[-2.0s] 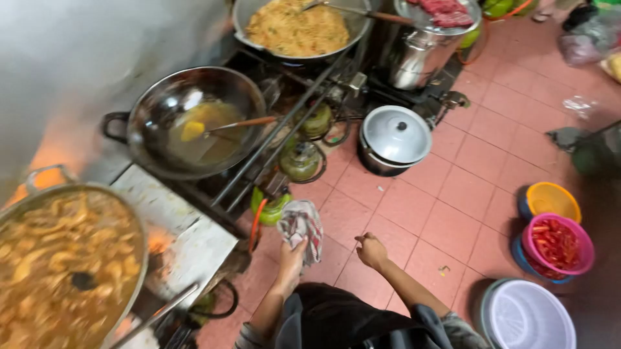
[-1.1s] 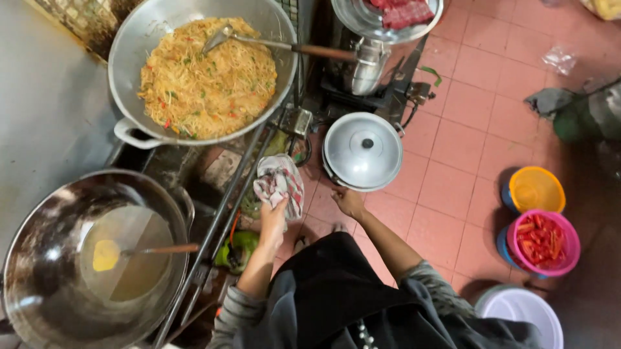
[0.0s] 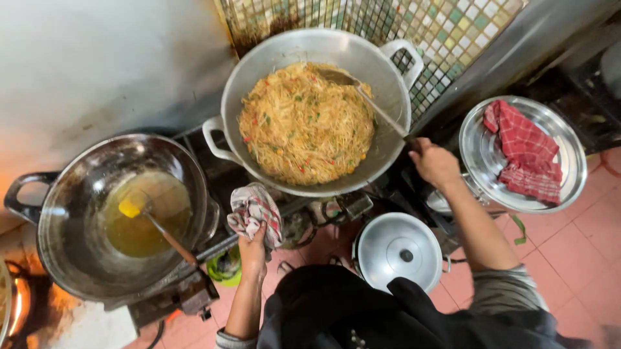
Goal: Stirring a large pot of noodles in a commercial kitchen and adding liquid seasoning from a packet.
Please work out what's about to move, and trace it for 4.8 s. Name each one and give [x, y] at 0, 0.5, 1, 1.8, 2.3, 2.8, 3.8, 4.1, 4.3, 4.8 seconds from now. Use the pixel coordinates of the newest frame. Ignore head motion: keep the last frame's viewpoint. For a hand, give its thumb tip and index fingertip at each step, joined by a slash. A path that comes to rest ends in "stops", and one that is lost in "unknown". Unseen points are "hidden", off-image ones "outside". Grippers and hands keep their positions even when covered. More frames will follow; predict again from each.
white and red checked cloth: [255, 213] [246, 199] [254, 188] [236, 207] [230, 208] [243, 195] [229, 213] [224, 221] [226, 217] [240, 200]
long metal spatula with dark wooden handle: [393, 124] [441, 87] [369, 114] [384, 137] [400, 101] [415, 121] [371, 141] [381, 151] [405, 127] [411, 146]
left hand: [262, 224]/[262, 222] [252, 209]/[251, 204] [263, 197]/[265, 198] [243, 218]/[244, 213] [238, 217]/[239, 217] [251, 203]/[251, 201] [236, 223]/[236, 224] [230, 231]/[232, 232] [232, 227]/[233, 227] [248, 207]/[246, 201]
right hand: [411, 153]/[420, 144] [448, 97]/[453, 100] [369, 122]/[377, 122] [393, 149]/[403, 141] [422, 112]/[419, 95] [424, 126]/[438, 124] [383, 154]/[387, 143] [396, 167]/[400, 142] [424, 137]/[427, 124] [421, 150]/[442, 155]

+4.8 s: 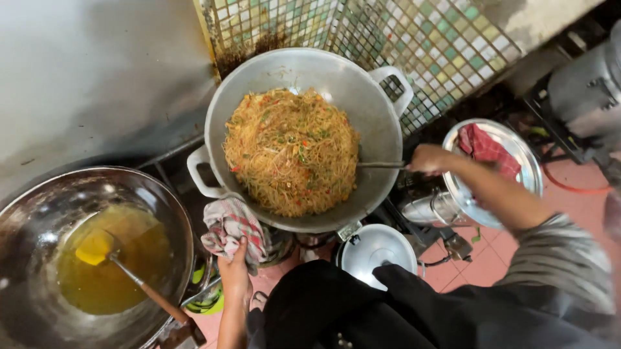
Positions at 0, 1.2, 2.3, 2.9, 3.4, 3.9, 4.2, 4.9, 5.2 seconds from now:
white and red checked cloth: [233, 230] [231, 240] [237, 224] [243, 222] [224, 240] [225, 249] [229, 240] [240, 218] [236, 223]
long metal spatula with dark wooden handle: [398, 165] [371, 155] [388, 145] [371, 150] [366, 166] [404, 164] [416, 132] [345, 134] [360, 135]
left hand: [242, 237]/[240, 230] [241, 253]/[241, 247] [248, 233]/[250, 232] [251, 232]/[252, 232] [235, 253]/[237, 251] [235, 262]/[236, 259] [241, 250]/[243, 249] [251, 227]/[254, 229] [244, 232]/[248, 236]
right hand: [406, 168]/[424, 173] [379, 171]/[380, 161] [395, 149]/[397, 145] [377, 160]/[378, 156] [375, 181]/[378, 171] [421, 176]/[415, 153] [430, 138]/[433, 131] [351, 141]/[350, 140] [371, 146]/[370, 140]

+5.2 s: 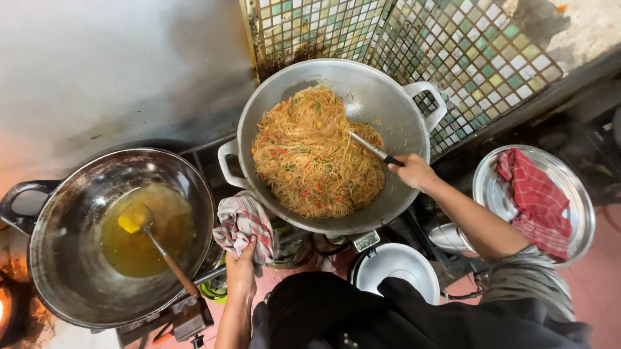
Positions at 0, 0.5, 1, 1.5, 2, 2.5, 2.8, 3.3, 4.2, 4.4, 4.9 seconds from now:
white and red checked cloth: [245, 227] [233, 248] [245, 246] [259, 231] [258, 225] [239, 242] [234, 249] [235, 256] [264, 228] [262, 228] [249, 243]
long metal spatula with dark wooden handle: [380, 154] [387, 197] [440, 167] [411, 168] [382, 174] [401, 171] [379, 158] [394, 156] [384, 133] [376, 132] [392, 140]
left hand: [252, 237]/[255, 241] [239, 262]/[239, 254] [252, 259]/[254, 259] [266, 240]/[266, 238] [265, 237]/[264, 229] [248, 254]/[249, 246] [242, 264]/[244, 255] [243, 271]/[243, 262] [274, 238]/[276, 239] [271, 239]/[273, 242] [257, 255]/[258, 257]
right hand: [390, 166]/[391, 161] [395, 216]/[402, 199] [451, 179]/[456, 171] [414, 172]/[423, 180] [384, 181]/[384, 181] [407, 182]/[409, 180] [382, 170]/[391, 167] [410, 170]/[402, 146] [390, 140]/[389, 135] [378, 139]/[381, 134] [399, 152]/[404, 137]

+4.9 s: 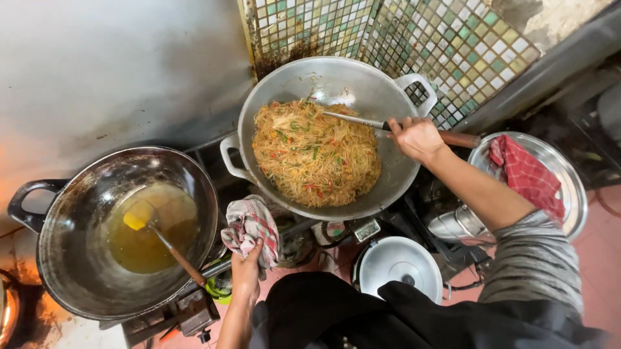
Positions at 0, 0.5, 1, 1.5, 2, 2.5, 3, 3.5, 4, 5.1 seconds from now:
white and red checked cloth: [250, 229] [245, 236] [254, 224] [267, 210] [255, 220] [239, 234] [235, 243] [241, 236] [257, 219] [249, 225]
long metal spatula with dark wooden handle: [382, 125] [399, 182] [438, 142] [390, 147] [370, 148] [386, 157] [378, 184] [430, 137] [412, 176] [390, 152]
left hand: [258, 240]/[260, 242] [250, 250]/[252, 243] [259, 238]/[261, 237] [274, 221]/[275, 224] [263, 230]/[264, 234] [248, 246]/[248, 240] [243, 258]/[244, 260] [247, 247]/[250, 248] [263, 229]/[264, 225] [257, 237]/[258, 232]
right hand: [390, 136]/[394, 122] [422, 198]/[406, 176] [452, 153]/[456, 144] [393, 152]/[405, 159] [374, 157]/[375, 156] [394, 168]/[401, 161] [386, 198]/[393, 185] [443, 145]/[448, 144] [418, 178]/[437, 187] [400, 164]/[410, 159]

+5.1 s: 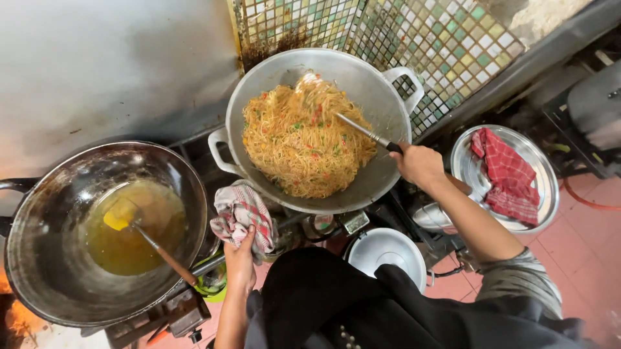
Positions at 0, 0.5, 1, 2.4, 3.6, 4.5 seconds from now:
white and red checked cloth: [243, 216] [234, 228] [253, 217] [240, 222] [262, 214] [240, 230]
long metal spatula with dark wooden handle: [382, 142] [418, 139] [407, 143] [415, 124] [377, 155] [370, 161]
left hand: [251, 227]/[252, 223] [241, 241]/[242, 243] [261, 225]/[261, 228] [248, 235]/[250, 240] [270, 225]/[272, 229] [248, 246]/[249, 235]
right hand: [392, 154]/[401, 149] [432, 148]/[432, 136] [417, 146]/[423, 148] [424, 133]/[427, 132] [383, 163]/[382, 165] [376, 176]/[383, 170]

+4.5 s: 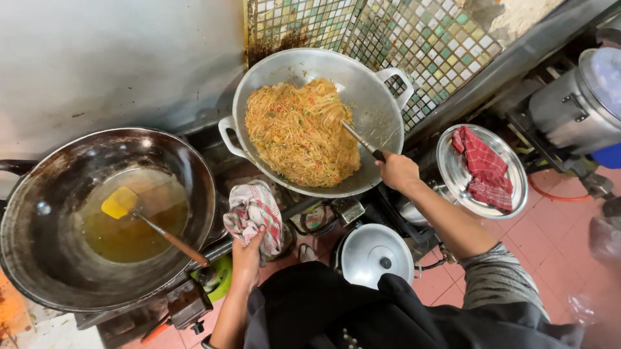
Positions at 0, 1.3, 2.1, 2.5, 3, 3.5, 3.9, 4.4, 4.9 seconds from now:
white and red checked cloth: [253, 214] [267, 212] [267, 193] [254, 203] [248, 214] [252, 209] [261, 197] [269, 193] [268, 210]
long metal spatula with dark wooden handle: [372, 149] [425, 126] [350, 135] [371, 136] [393, 147] [400, 117] [393, 163] [363, 166] [372, 152]
left hand: [262, 229]/[261, 219] [273, 222]/[273, 216] [272, 203]/[273, 203] [261, 214]/[263, 218] [255, 226]/[255, 222] [260, 219]/[261, 219] [268, 207]/[267, 202] [276, 202]/[273, 195] [276, 220]/[276, 223]
right hand: [378, 163]/[383, 158] [430, 133]/[436, 131] [355, 140]/[359, 146] [379, 145]/[380, 141] [410, 162]/[402, 142] [406, 117]/[411, 111] [401, 169]/[413, 173] [365, 172]/[376, 174] [387, 162]/[386, 158]

